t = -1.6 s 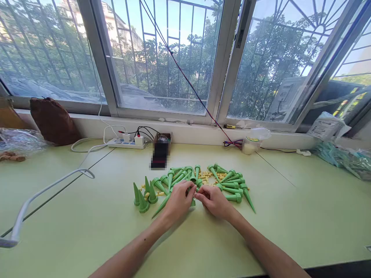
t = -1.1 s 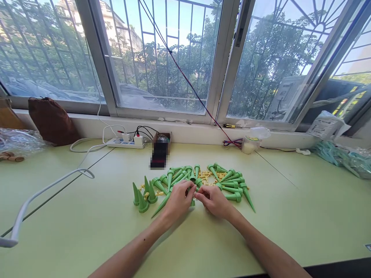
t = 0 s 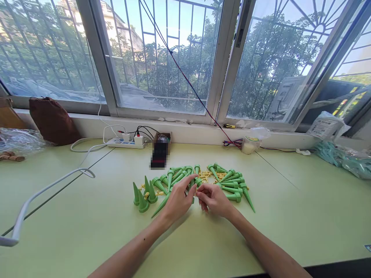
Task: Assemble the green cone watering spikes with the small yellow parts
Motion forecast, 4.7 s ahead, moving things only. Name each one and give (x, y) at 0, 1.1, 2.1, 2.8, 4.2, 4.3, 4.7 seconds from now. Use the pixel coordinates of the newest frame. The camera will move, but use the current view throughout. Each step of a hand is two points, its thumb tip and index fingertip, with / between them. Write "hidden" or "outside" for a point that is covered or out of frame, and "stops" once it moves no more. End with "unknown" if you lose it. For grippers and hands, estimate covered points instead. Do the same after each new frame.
green cone watering spike: (192, 193) (162, 162) hidden (196, 187) (203, 185) stops
left hand: (195, 185)/(200, 177) (167, 162)/(167, 161) (183, 177)/(188, 166) (198, 191)/(200, 173) (188, 184)/(185, 171) (187, 184)/(184, 171) (190, 188)/(186, 176)
right hand: (195, 193)/(199, 199) (199, 187)/(203, 197) (200, 187)/(201, 195) (199, 185)/(197, 185) (211, 177)/(210, 180) (211, 177)/(210, 179) (212, 185)/(208, 185)

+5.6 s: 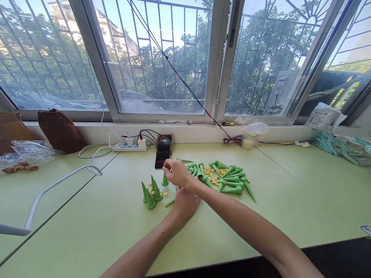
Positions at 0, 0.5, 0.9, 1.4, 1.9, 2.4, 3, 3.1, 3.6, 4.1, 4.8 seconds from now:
green cone watering spike: (185, 161) (185, 161) (185, 161) (185, 161) (185, 161) (185, 161) (185, 161) (185, 161) (194, 160) (204, 158) (206, 189)
left hand: (197, 191)/(200, 179) (199, 191)/(197, 179) (196, 190)/(194, 178) (197, 187)/(199, 179) (148, 191)/(117, 180) (164, 182)/(141, 176) (195, 183)/(195, 178) (193, 169)/(192, 169) unknown
right hand: (164, 169)/(164, 172) (187, 165)/(185, 166) (234, 158)/(232, 161) (228, 161)/(227, 166) (226, 162)/(225, 167) (226, 161)/(224, 162) (226, 161)/(224, 164) (225, 161)/(224, 164) (223, 162)/(222, 164) (224, 162)/(223, 162) (211, 178)/(210, 181)

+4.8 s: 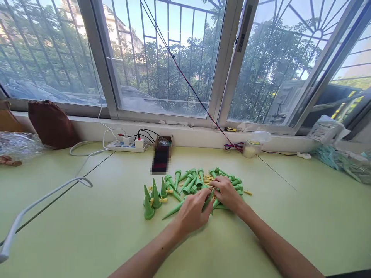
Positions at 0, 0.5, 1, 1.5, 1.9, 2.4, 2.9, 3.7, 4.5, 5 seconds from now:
green cone watering spike: (207, 202) (209, 205) (208, 204) (209, 203) (209, 202) (212, 203) (195, 185) (197, 189) (194, 188) (194, 188)
small yellow valve part: hidden hidden hidden hidden hidden (212, 186) (208, 188) (206, 188) (204, 191) (204, 191)
left hand: (211, 201)/(211, 203) (212, 205)/(214, 204) (213, 204)/(211, 206) (212, 204)/(211, 206) (212, 204)/(211, 207) (214, 207)/(208, 212) (204, 184)/(198, 188) (205, 189)/(203, 192) (202, 186)/(200, 190) (202, 185)/(200, 189)

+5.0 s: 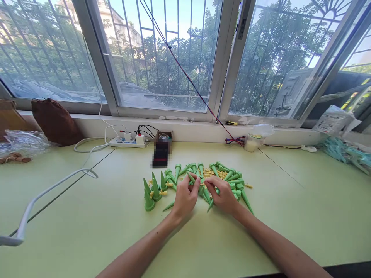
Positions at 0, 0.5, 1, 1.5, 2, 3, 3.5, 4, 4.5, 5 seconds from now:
green cone watering spike: (192, 181) (194, 182) (194, 181) (195, 182) (197, 184) (198, 186) (199, 186) (195, 183) (196, 184) (198, 185)
left hand: (200, 178)/(199, 182) (202, 180)/(200, 183) (202, 179)/(199, 183) (205, 181)/(201, 185) (207, 183)/(203, 187) (204, 186)/(204, 187) (205, 187)/(206, 186) (202, 184)/(201, 183) (202, 184)/(201, 185) (203, 185)/(204, 188)
right hand: (207, 184)/(203, 187) (207, 184)/(203, 187) (207, 184)/(204, 188) (207, 183)/(206, 190) (208, 182)/(209, 192) (206, 184)/(205, 190) (207, 186)/(204, 186) (206, 189)/(200, 185) (205, 188)/(205, 193) (205, 185)/(210, 195)

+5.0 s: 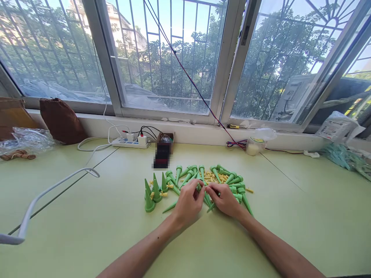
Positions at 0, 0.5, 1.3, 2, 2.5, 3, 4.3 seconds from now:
green cone watering spike: (199, 188) (197, 184) (203, 187) (204, 182) (205, 182) (206, 184) (202, 183)
left hand: (204, 188)/(205, 190) (201, 182)/(202, 181) (204, 183)/(204, 175) (203, 185)/(205, 175) (205, 184)/(204, 180) stops
right hand: (206, 188)/(211, 198) (206, 186)/(207, 192) (209, 185)/(208, 190) (209, 184)/(211, 192) (209, 186)/(211, 194) (209, 187)/(210, 195) (208, 187)/(205, 193)

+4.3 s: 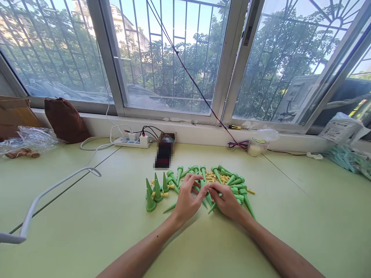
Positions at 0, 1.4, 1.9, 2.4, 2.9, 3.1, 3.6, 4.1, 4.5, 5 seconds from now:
left hand: (208, 185)/(206, 180) (208, 186)/(207, 179) (206, 186)/(208, 179) (204, 186)/(209, 179) (204, 187)/(210, 180) (204, 188)/(210, 181) (202, 191)/(209, 183) (202, 191)/(209, 186) (202, 192)/(210, 190) (202, 193)/(209, 190)
right hand: (209, 188)/(206, 193) (209, 187)/(210, 195) (210, 187)/(214, 196) (210, 188)/(212, 195) (210, 188)/(211, 196) (210, 188)/(211, 196) (209, 188)/(209, 195) (209, 188)/(209, 195) (209, 189)/(205, 193) (209, 189)/(205, 193)

